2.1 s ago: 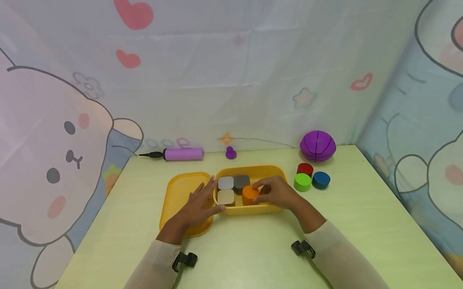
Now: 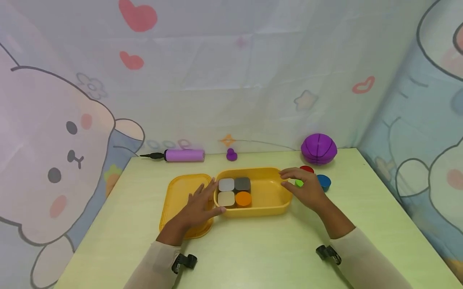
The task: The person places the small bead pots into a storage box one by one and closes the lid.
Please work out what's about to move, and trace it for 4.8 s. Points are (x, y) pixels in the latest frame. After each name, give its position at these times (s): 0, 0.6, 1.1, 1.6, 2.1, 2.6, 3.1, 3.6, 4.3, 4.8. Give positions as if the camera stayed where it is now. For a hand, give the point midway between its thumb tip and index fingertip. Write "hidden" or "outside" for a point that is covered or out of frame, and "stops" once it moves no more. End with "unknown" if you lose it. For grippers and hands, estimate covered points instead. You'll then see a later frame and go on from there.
blue-lidded bead pot: (324, 182) (324, 182) (322, 182) (322, 183) (322, 182) (322, 182) (322, 182) (323, 181) (320, 171) (302, 170)
right hand: (277, 178) (295, 178) (308, 178) (312, 177) (310, 178) (312, 179) (312, 179) (314, 178) (311, 170) (297, 170)

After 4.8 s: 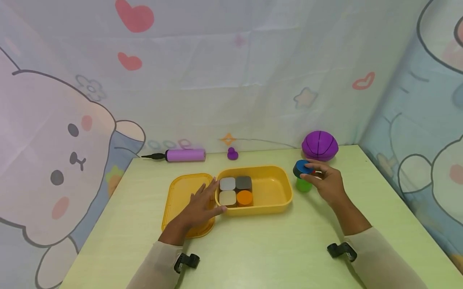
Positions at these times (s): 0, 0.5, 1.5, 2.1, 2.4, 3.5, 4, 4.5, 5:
blue-lidded bead pot: (302, 169) (288, 170) (265, 175) (261, 179) (260, 182) stops
right hand: (297, 168) (283, 170) (263, 175) (258, 177) (257, 179) (258, 183) (262, 175) (274, 171) (293, 170)

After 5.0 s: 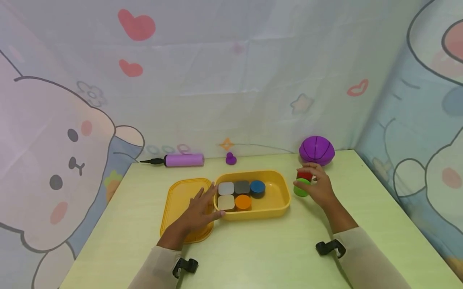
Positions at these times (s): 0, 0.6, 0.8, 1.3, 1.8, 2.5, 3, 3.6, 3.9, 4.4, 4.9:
green-lidded bead pot: (301, 188) (302, 187) (302, 186) (302, 186) (300, 187) (300, 186) (300, 181) (290, 176) (279, 182) (268, 190) (264, 196)
right hand: (290, 174) (298, 180) (298, 182) (297, 184) (297, 184) (298, 182) (298, 179) (290, 177) (279, 180) (268, 189) (264, 193)

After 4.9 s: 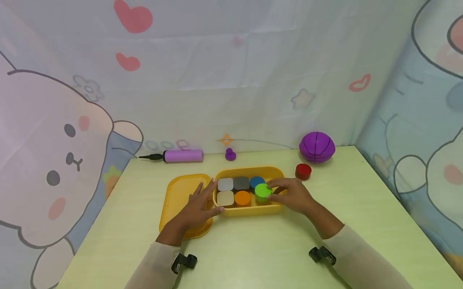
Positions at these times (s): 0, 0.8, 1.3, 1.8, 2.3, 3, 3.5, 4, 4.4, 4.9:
right hand: (263, 189) (261, 194) (262, 193) (264, 187) (279, 172) (295, 167) (298, 167) (296, 171) stops

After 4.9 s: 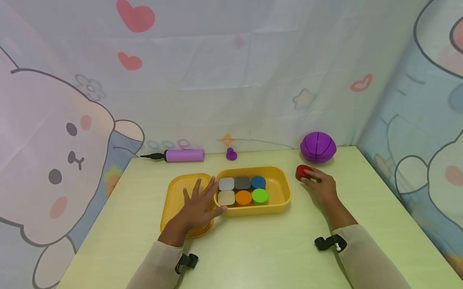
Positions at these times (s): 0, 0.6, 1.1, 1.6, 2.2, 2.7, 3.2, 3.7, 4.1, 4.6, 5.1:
red-lidded bead pot: (303, 173) (303, 174) (301, 169) (295, 165) (279, 177) (276, 183) (274, 188) stops
right hand: (298, 172) (298, 173) (298, 167) (293, 165) (278, 176) (274, 182) (272, 185) (272, 187) (269, 186) (261, 181) (240, 199)

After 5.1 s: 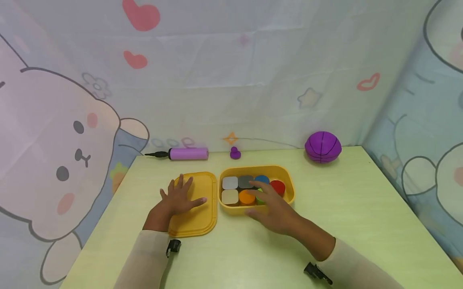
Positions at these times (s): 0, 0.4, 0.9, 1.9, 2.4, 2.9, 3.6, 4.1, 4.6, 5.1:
yellow storage box lid: (192, 204) (192, 204) (192, 204) (193, 201) (192, 201) (188, 192) (206, 181) (223, 178) (236, 171) (243, 166)
left hand: (199, 186) (195, 183) (193, 184) (192, 180) (189, 181) (182, 170) (183, 168) (198, 178) (207, 178) (209, 170)
right hand: (243, 198) (228, 211) (223, 223) unknown

